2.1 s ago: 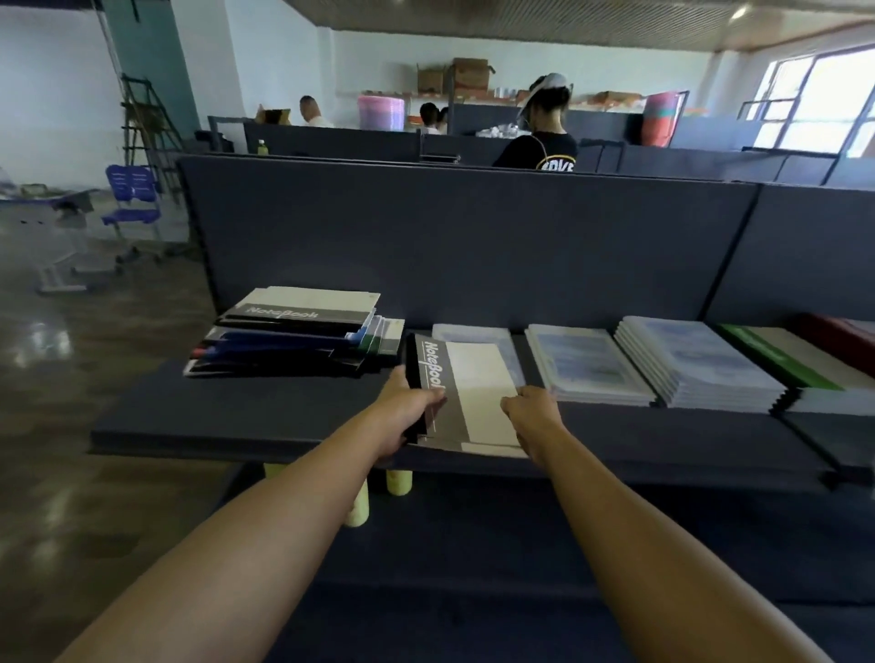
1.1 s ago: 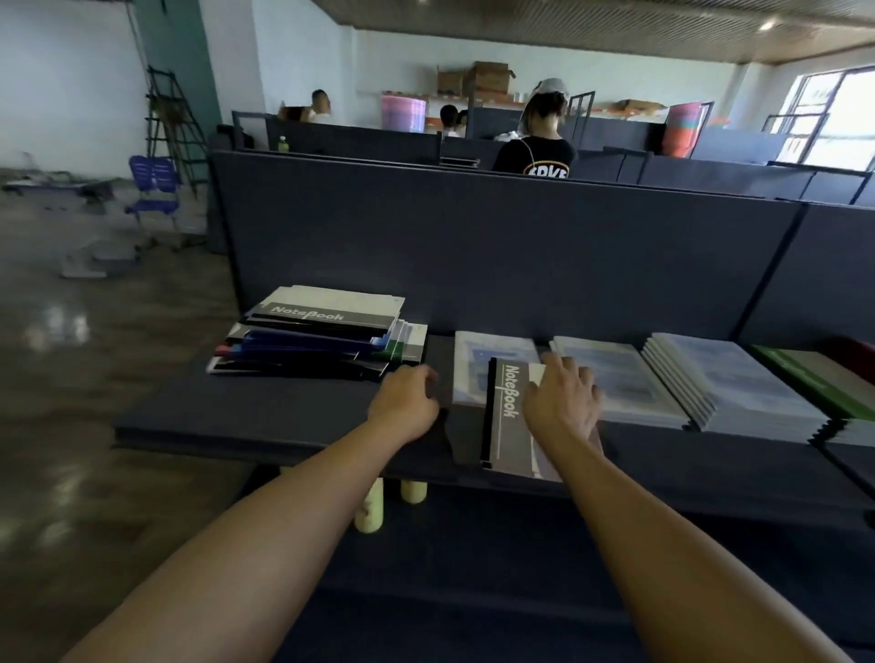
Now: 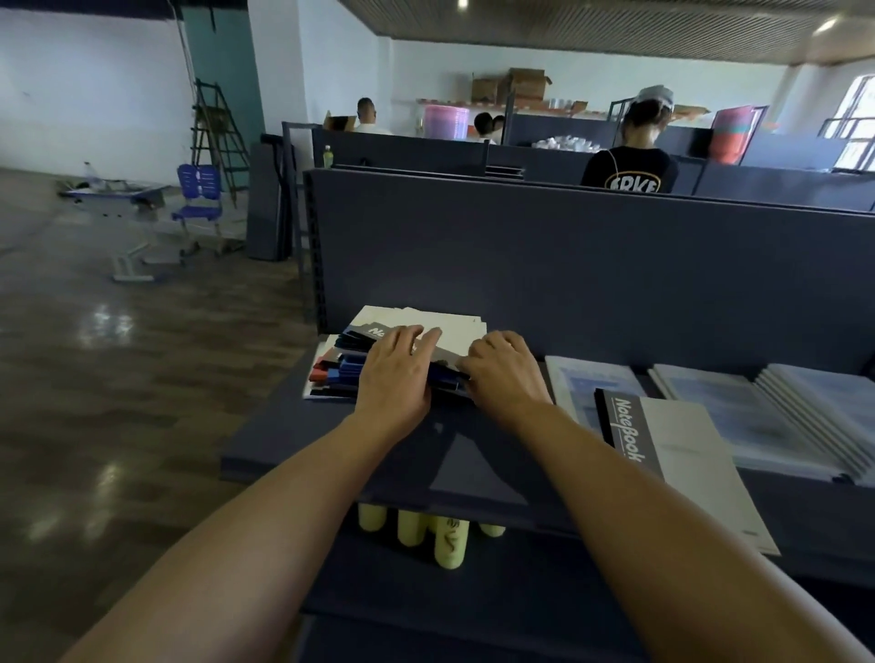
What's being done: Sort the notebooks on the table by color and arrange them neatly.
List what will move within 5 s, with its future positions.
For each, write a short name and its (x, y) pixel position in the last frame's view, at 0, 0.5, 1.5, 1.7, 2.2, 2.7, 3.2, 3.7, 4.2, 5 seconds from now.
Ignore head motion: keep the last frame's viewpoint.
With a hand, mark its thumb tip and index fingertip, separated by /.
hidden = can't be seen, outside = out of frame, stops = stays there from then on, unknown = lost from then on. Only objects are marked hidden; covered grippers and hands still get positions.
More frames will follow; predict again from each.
gray and cream notebook: (414, 338) (423, 356) (571, 369) (653, 401) (653, 449) (670, 454) (670, 454) (670, 454) hidden hidden
gray and cream notebook: hidden (414, 330) (414, 330) (414, 330) (414, 330) (414, 330) (414, 333) (503, 352) (652, 435) (658, 432)
left hand: (420, 374)/(432, 320) (394, 390)/(385, 369) (546, 387)/(573, 397) (585, 392)/(615, 422) (515, 399)/(522, 413) (419, 366)/(419, 342) (409, 372)/(412, 322) (406, 388)/(407, 331) (463, 381)/(465, 333) (419, 359)/(406, 312)
right hand: (462, 370)/(461, 362) (487, 385)/(464, 368) (609, 456)/(592, 397) (693, 493)/(669, 433) (599, 447)/(624, 431) (468, 369)/(477, 333) (452, 375)/(447, 360) (527, 371)/(509, 322) (660, 489)/(639, 448) (450, 373)/(459, 333)

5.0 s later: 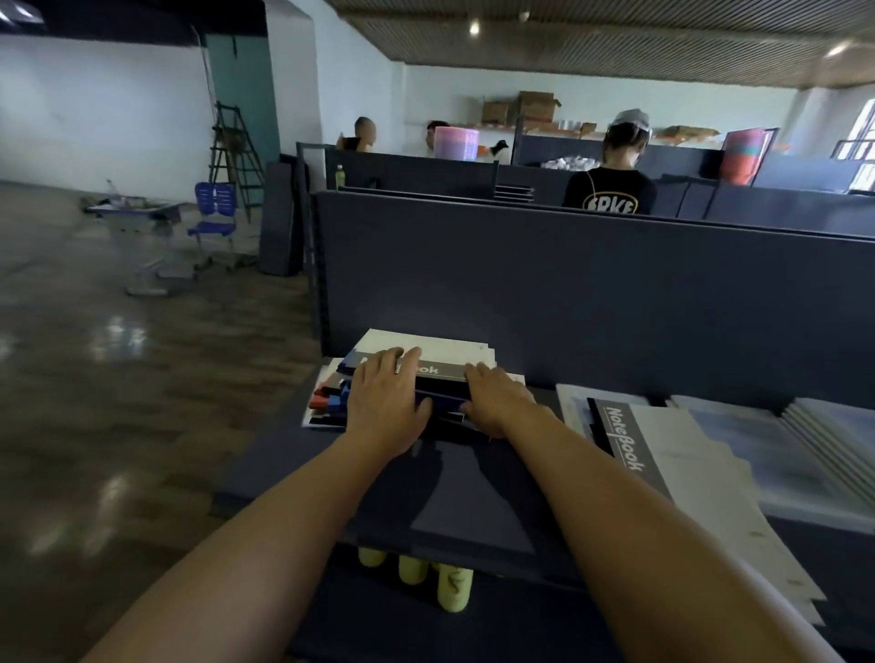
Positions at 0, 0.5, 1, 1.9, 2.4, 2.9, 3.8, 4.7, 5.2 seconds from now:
gray and cream notebook: (421, 358) (426, 367) (478, 374) (692, 484) (699, 485) stops
blue and cream notebook: hidden hidden (411, 363) (411, 363) (411, 363) (411, 363) (422, 345) (874, 464) outside
left hand: (426, 390)/(414, 340) (450, 398)/(407, 332) (426, 397)/(400, 358) (535, 416)/(513, 374) (432, 384)/(412, 348) (420, 369)/(402, 334) (441, 356)/(420, 323) (659, 446)/(627, 386) outside
right hand: (458, 404)/(469, 361) (481, 399)/(467, 386) (537, 438)/(506, 397) (648, 516)/(660, 473) (489, 400)/(496, 377) (457, 387)/(468, 371) (455, 358)/(462, 360) (818, 509)/(814, 442) outside

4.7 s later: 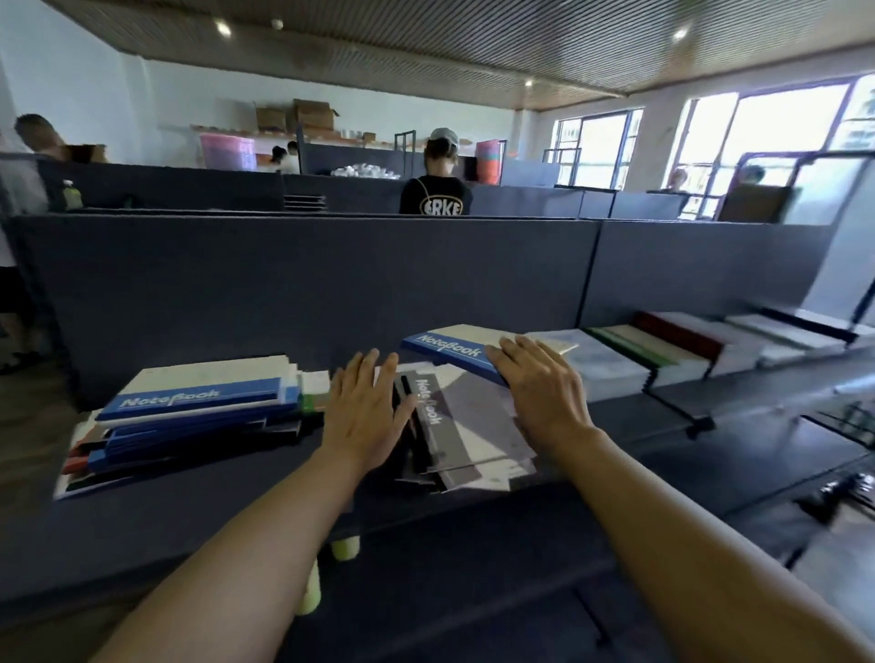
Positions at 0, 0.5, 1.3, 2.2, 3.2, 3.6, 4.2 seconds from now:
blue and cream notebook: (485, 351) (840, 397) outside outside outside outside outside
left hand: (410, 388)/(385, 351) (690, 420)/(654, 376) (840, 373)/(813, 344) outside/(849, 316) (815, 314)/(786, 319) (862, 335)/(811, 309) (857, 330)/(814, 310)
right hand: (509, 396)/(496, 354) (813, 451)/(796, 397) outside outside (860, 309)/(848, 321) (851, 309)/(836, 325) (842, 309)/(833, 307)

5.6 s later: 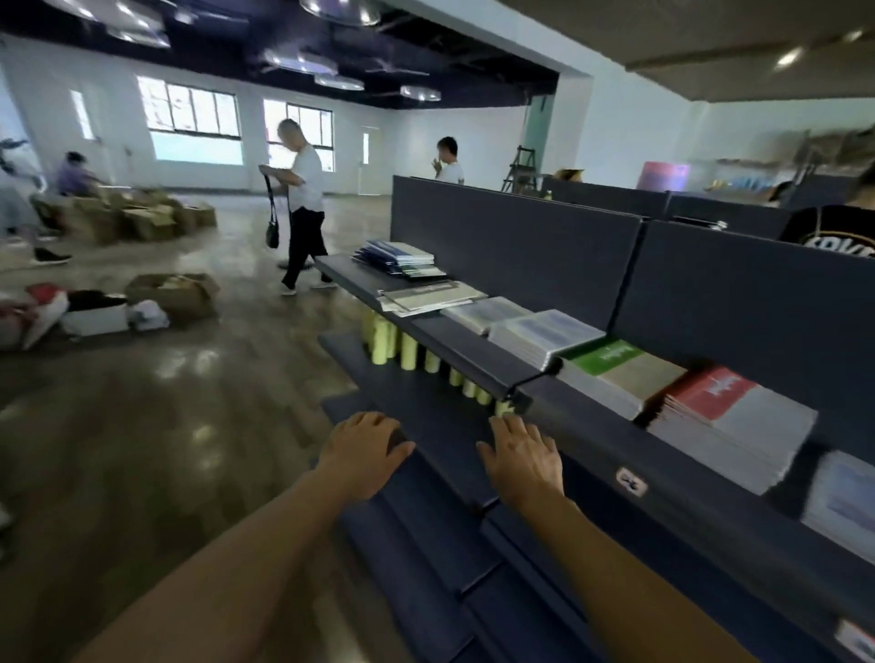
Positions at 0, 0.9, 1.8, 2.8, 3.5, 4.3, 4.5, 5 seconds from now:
blue and cream notebook: (401, 250) (401, 250) (401, 250) (395, 241) (406, 234) (470, 290) (498, 342) (709, 534)
left hand: (411, 438)/(397, 418) (334, 301)/(327, 294) (364, 260)/(365, 256) (386, 243)/(392, 232) (393, 248)/(398, 229) (465, 314)/(487, 295) (486, 356)/(514, 337) (661, 484)/(712, 463)
right hand: (480, 438)/(491, 416) (386, 288)/(395, 285) (405, 252)/(416, 253) (411, 253)/(411, 247) (416, 261)/(413, 238) (482, 343)/(489, 304) (510, 411)/(519, 360) outside/(755, 569)

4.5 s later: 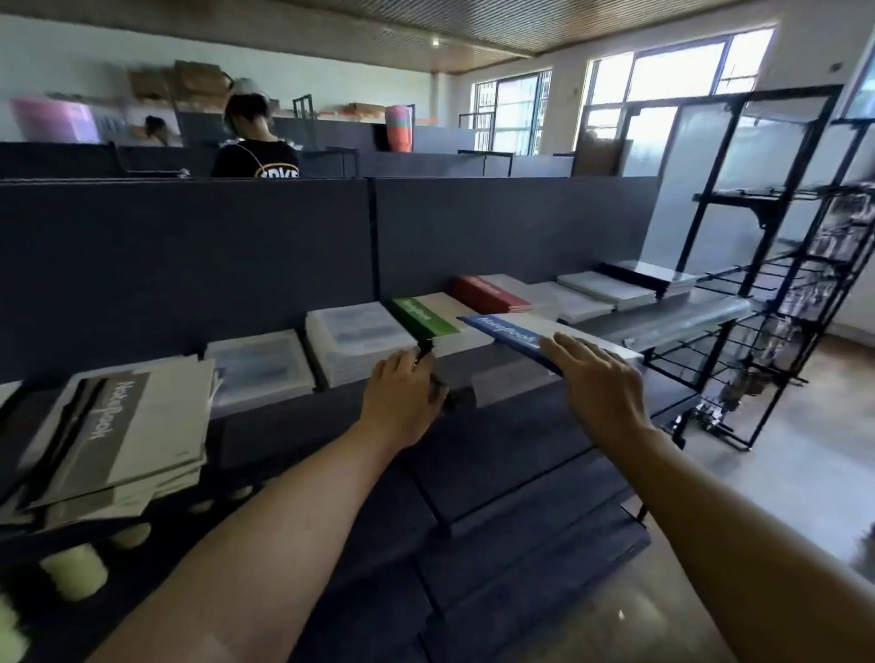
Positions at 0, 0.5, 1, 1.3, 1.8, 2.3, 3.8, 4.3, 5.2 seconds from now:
blue and cream notebook: (550, 339) (714, 327) (770, 275) (771, 256) (707, 257) (686, 256) (699, 258) hidden hidden
left hand: (444, 384)/(430, 347) (609, 344)/(595, 317) (667, 317)/(656, 297) (684, 301)/(665, 285) (669, 276)/(652, 261) (672, 276)/(654, 270) (607, 328)/(578, 323) (559, 479)/(511, 476) (94, 614)/outside
right hand: (569, 385)/(552, 342) (736, 367)/(715, 327) (786, 297)/(759, 286) (780, 285)/(762, 260) (707, 289)/(696, 271) (664, 291)/(652, 272) (631, 311)/(598, 312) (565, 411)/(528, 394) (177, 457)/(137, 439)

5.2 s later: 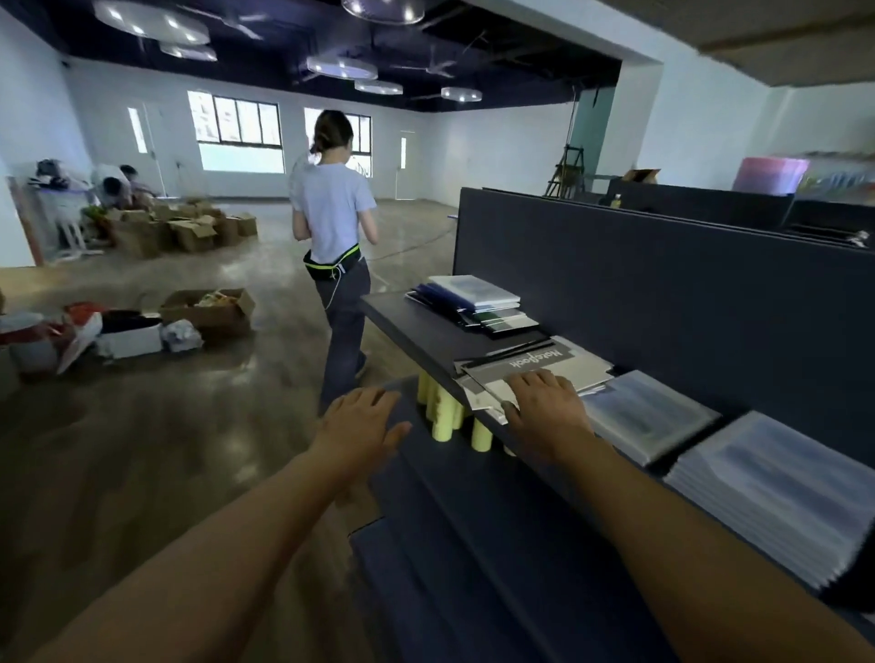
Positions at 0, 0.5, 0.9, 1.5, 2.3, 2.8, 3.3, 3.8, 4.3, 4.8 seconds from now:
gray and cream notebook: (540, 368) (540, 368) (540, 368) (540, 368) (540, 368) (540, 368) (540, 368) (517, 370) (474, 295) (470, 312)
white notebook with pale blue picture cover: (473, 290) (473, 290) (473, 290) (473, 290) (469, 297) (486, 305) (564, 371) (559, 376) (595, 360) (547, 348)
left hand: (407, 417)/(399, 385) (406, 336)/(408, 316) (436, 314)/(441, 295) (452, 295)/(457, 282) (450, 288)/(455, 280) (456, 289)/(463, 278) (502, 347)/(502, 351) (511, 373)/(514, 374) (466, 301)/(467, 301) (465, 310)/(470, 282)
right hand: (502, 400)/(505, 376) (472, 333)/(492, 323) (476, 310)/(493, 303) (466, 304)/(490, 288) (463, 307)/(474, 303) (480, 311)/(486, 288) (528, 368)/(547, 336) (526, 381)/(542, 347) (568, 379)/(586, 331) (523, 350)/(531, 320)

